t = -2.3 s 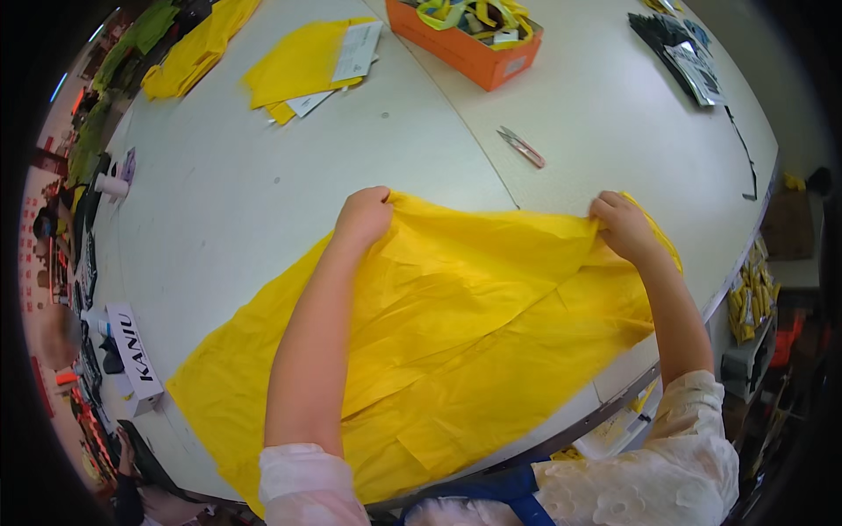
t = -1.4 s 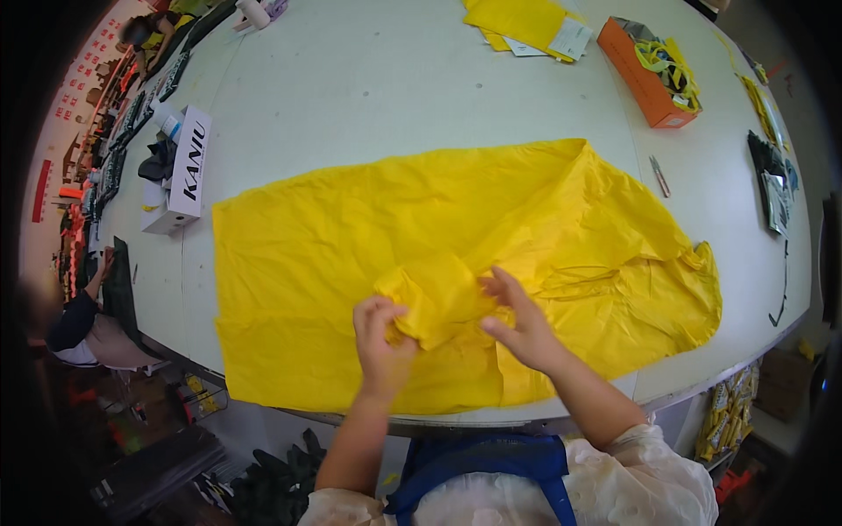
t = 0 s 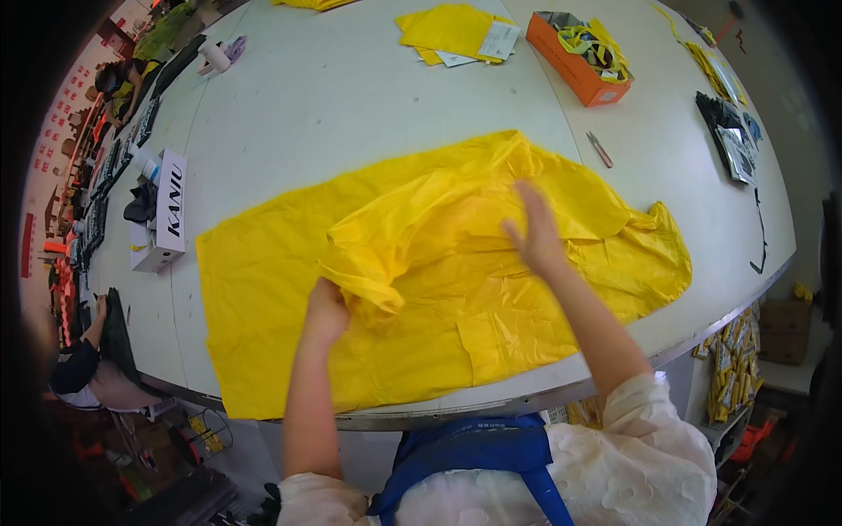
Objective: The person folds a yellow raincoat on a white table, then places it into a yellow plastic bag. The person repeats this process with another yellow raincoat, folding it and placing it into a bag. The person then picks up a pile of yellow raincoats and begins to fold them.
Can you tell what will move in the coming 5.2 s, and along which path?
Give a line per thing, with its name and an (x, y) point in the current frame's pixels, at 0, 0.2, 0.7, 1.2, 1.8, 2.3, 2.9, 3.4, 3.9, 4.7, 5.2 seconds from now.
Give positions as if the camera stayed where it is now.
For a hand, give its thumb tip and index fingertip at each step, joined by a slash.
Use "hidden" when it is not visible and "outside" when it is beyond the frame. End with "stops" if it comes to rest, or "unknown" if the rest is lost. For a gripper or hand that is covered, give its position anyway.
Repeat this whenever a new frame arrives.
yellow raincoat: (441, 276) (429, 271) (395, 279) (396, 281) (392, 273) (385, 276) (385, 276) (385, 276) (419, 273) (427, 329) (462, 320)
left hand: (356, 287)/(355, 262) (303, 270)/(306, 250) (322, 275)/(312, 266) (295, 296)/(294, 295) (274, 208)/(275, 211) (270, 244)/(259, 233) (373, 321)/(362, 290) (300, 277)/(266, 252) (314, 200)/(311, 189) (312, 382)/(309, 385) (410, 384)/(404, 352)
right hand: (501, 224)/(517, 185) (545, 198)/(549, 173) (513, 143)/(514, 141) (509, 144)/(519, 150) (505, 136)/(522, 142) (503, 190)/(501, 164) (548, 283)/(542, 263) (551, 288)/(544, 266) (512, 167)/(505, 149) (605, 321)/(604, 317) (634, 269)/(632, 249)

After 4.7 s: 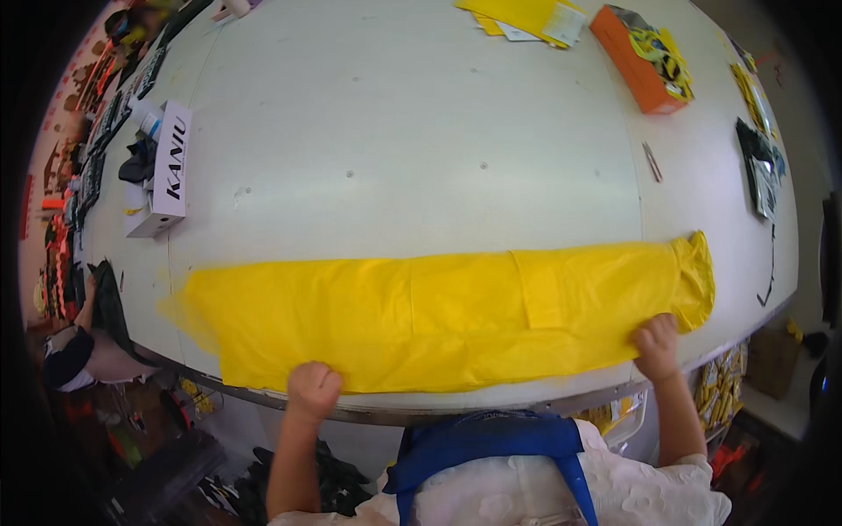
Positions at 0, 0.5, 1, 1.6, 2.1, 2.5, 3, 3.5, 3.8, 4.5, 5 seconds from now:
yellow raincoat: (454, 320) (485, 308) (487, 304) (448, 282) (448, 282) (453, 284) (459, 288) (533, 217) (529, 253) (526, 257) (526, 271)
left hand: (334, 379)/(332, 384) (437, 380)/(434, 347) (427, 374)/(422, 344) (438, 368)/(436, 336) (266, 364)/(241, 366) (245, 370)/(246, 370) (255, 369)/(256, 355) (612, 375)/(635, 336) (538, 414)/(576, 402) (453, 375)/(439, 353) (441, 373)/(432, 355)
right hand: (639, 340)/(640, 337) (666, 289)/(669, 269) (677, 254)/(678, 240) (505, 352)/(516, 311) (467, 352)/(471, 318) (463, 359)/(466, 324) (426, 387)/(451, 338) (420, 380)/(422, 349) (435, 393)/(434, 360) (651, 250)/(643, 249) (673, 275)/(666, 266)

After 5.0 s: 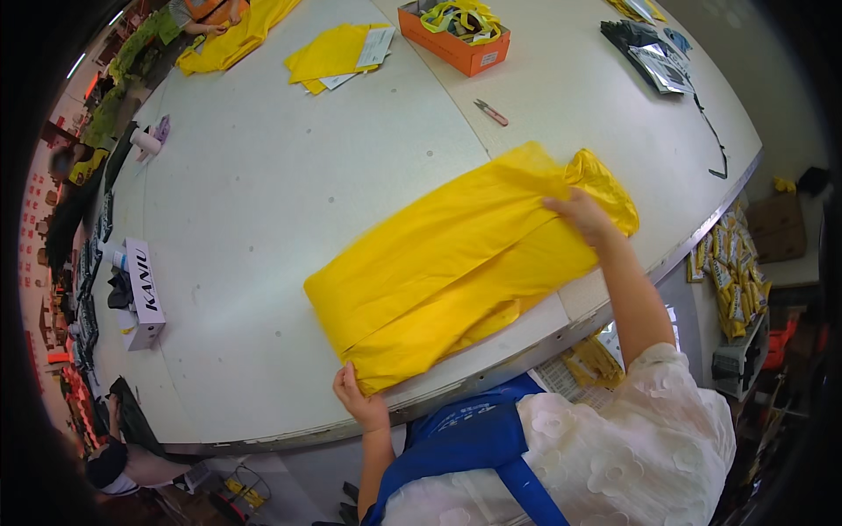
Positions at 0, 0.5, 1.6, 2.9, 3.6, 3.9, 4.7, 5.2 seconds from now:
yellow raincoat: (463, 270) (482, 278) (480, 294) (479, 305) (482, 297) (482, 295) (486, 305) (481, 306)
left hand: (370, 378)/(348, 363) (374, 365)/(355, 356) (344, 280)/(348, 287) (428, 323)/(419, 281) (572, 198)/(582, 193) (576, 213)/(582, 208) (568, 228)/(566, 231) (546, 228)/(553, 195)
right hand: (544, 199)/(543, 196) (591, 233)/(596, 224) (605, 230)/(601, 226) (613, 246)/(611, 246) (625, 296)/(630, 287) (612, 300)/(610, 287) (605, 278)/(605, 274) (594, 278)/(597, 285)

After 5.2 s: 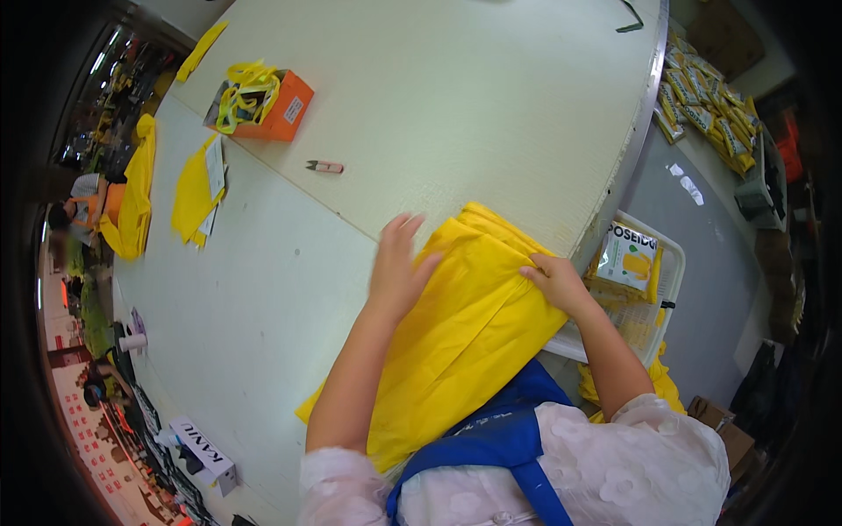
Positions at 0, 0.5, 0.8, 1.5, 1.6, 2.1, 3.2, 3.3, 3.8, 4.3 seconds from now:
yellow raincoat: (445, 331) (435, 340) (427, 340) (433, 330) (441, 326) (441, 327) (425, 334) (425, 334) (413, 351) (402, 358)
left hand: (428, 265)/(413, 227) (400, 461)/(366, 454) (393, 462)/(376, 452) (447, 231)/(438, 208) (449, 228)/(442, 213) (436, 225)/(429, 218) (397, 431)/(369, 417) (404, 427)/(378, 415) (321, 407)/(323, 408) (360, 419)/(336, 403)
right hand: (522, 272)/(535, 272) (535, 248)/(538, 253) (519, 238)/(519, 241) (504, 258)/(508, 251) (522, 256)/(522, 246) (544, 286)/(546, 262) (474, 251)/(459, 221) (476, 248)/(460, 218) unknown

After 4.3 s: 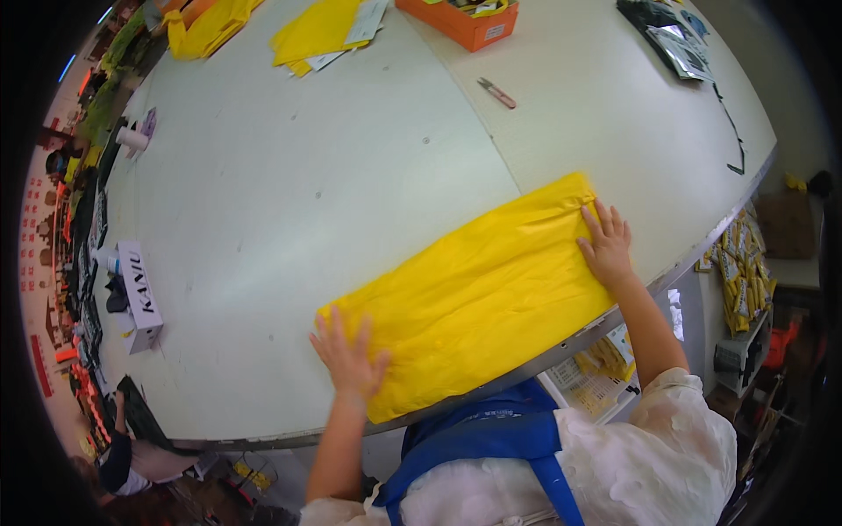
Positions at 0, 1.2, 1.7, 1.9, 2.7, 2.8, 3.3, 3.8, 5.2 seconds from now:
yellow raincoat: (471, 300) (486, 287) (554, 260) (559, 258) (509, 252) (503, 256) (482, 264) (483, 268) (452, 287)
left hand: (383, 344)/(364, 314) (386, 368)/(360, 320) (527, 347)/(484, 292) (521, 344)/(504, 297) (445, 303)/(458, 287) (442, 302)/(462, 281) (466, 324)/(436, 303) (470, 342)/(462, 325) (499, 333)/(485, 318)
right hand: (583, 239)/(588, 208) (475, 305)/(468, 274) (503, 289)/(497, 265) (528, 293)/(527, 270) (569, 285)/(566, 277) (559, 292)/(553, 280) (588, 242)/(586, 232) (564, 268)/(559, 268) (530, 319)/(521, 279)

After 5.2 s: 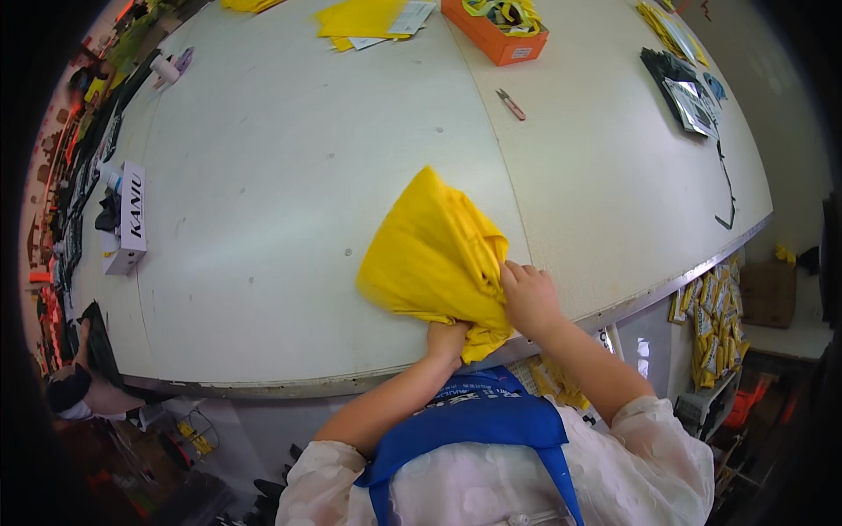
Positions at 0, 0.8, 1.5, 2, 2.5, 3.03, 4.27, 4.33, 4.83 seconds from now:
yellow raincoat: (437, 263) (419, 304) (496, 243) (509, 275) (506, 252) (494, 232) stops
yellow plastic bag with printed insert: (372, 17) (372, 17) (372, 17) (372, 17) (356, 173) (344, 168) (251, 205) (249, 197) (339, 273)
stack of yellow plastic bags: (368, 30) (368, 30) (368, 30) (369, 31) (344, 145) (331, 154) stops
left hand: (471, 317)/(461, 302) (367, 292)/(357, 268) (375, 143)/(379, 116) (383, 56)/(377, 43) (356, 252)/(350, 227) (347, 206)/(343, 202) (170, 186)/(199, 175) (167, 194)/(192, 180) (364, 357)/(361, 330)
right hand: (504, 305)/(502, 266) (482, 343)/(474, 303) (528, 303)/(538, 272) (532, 320)/(548, 289) (529, 295)/(544, 266) (524, 285)/(540, 258) (526, 281)/(541, 251) (526, 281)/(541, 251) (533, 283)/(540, 255)

